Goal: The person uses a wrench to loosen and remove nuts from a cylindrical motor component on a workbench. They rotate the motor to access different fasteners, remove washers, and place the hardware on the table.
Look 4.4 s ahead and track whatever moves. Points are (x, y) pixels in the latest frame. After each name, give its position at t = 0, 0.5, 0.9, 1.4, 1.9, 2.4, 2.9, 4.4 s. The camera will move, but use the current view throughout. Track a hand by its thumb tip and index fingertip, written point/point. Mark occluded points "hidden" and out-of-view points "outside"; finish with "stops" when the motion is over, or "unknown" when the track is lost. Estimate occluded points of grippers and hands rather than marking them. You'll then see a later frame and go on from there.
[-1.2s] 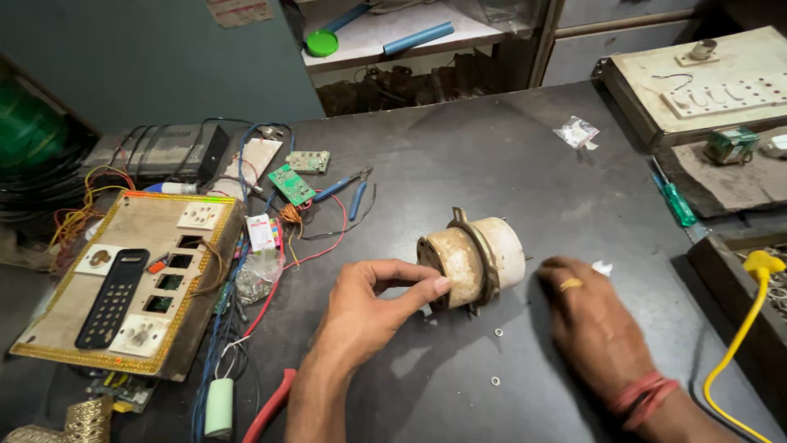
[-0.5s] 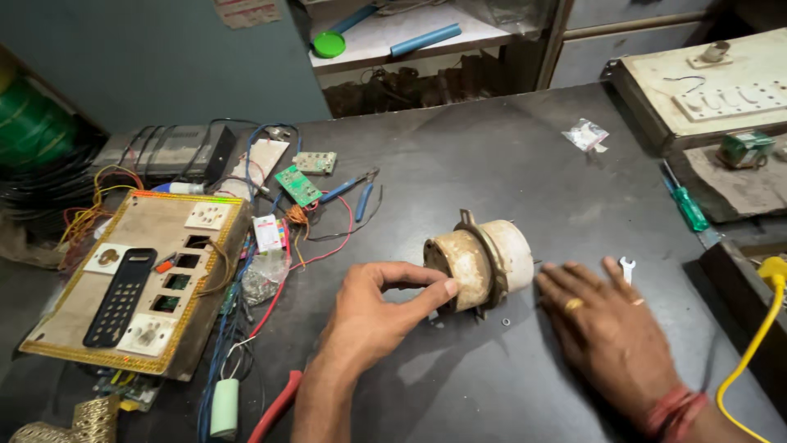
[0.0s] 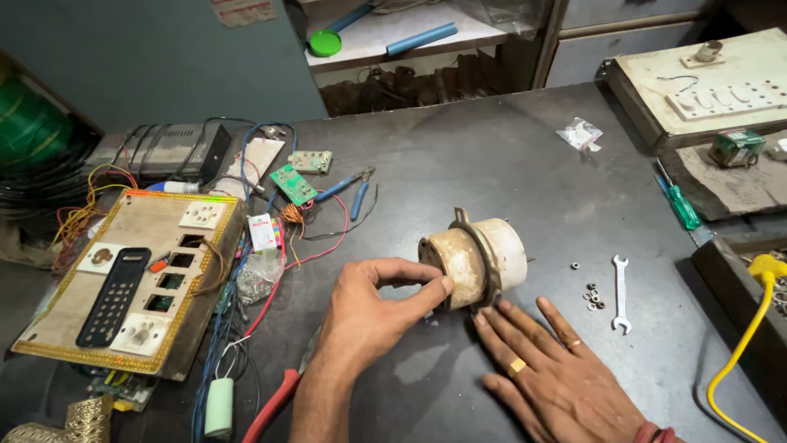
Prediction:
small silver wrench: (621, 294) (621, 294) (621, 294) (639, 288) (640, 295) (664, 239) hidden (549, 310)
left hand: (441, 287)/(433, 282) (440, 288)/(431, 283) (440, 290)/(431, 284) (442, 289)/(433, 283) (443, 299)/(433, 286) (443, 298)/(433, 283) (447, 296)/(434, 281) (411, 290)/(398, 294)
right hand: (489, 385)/(484, 318) (554, 343)/(575, 268) (555, 325)/(574, 254) (634, 317)/(663, 338) (620, 325)/(672, 312) (656, 266)/(667, 267) (551, 292)/(562, 275) (510, 316)/(525, 247)

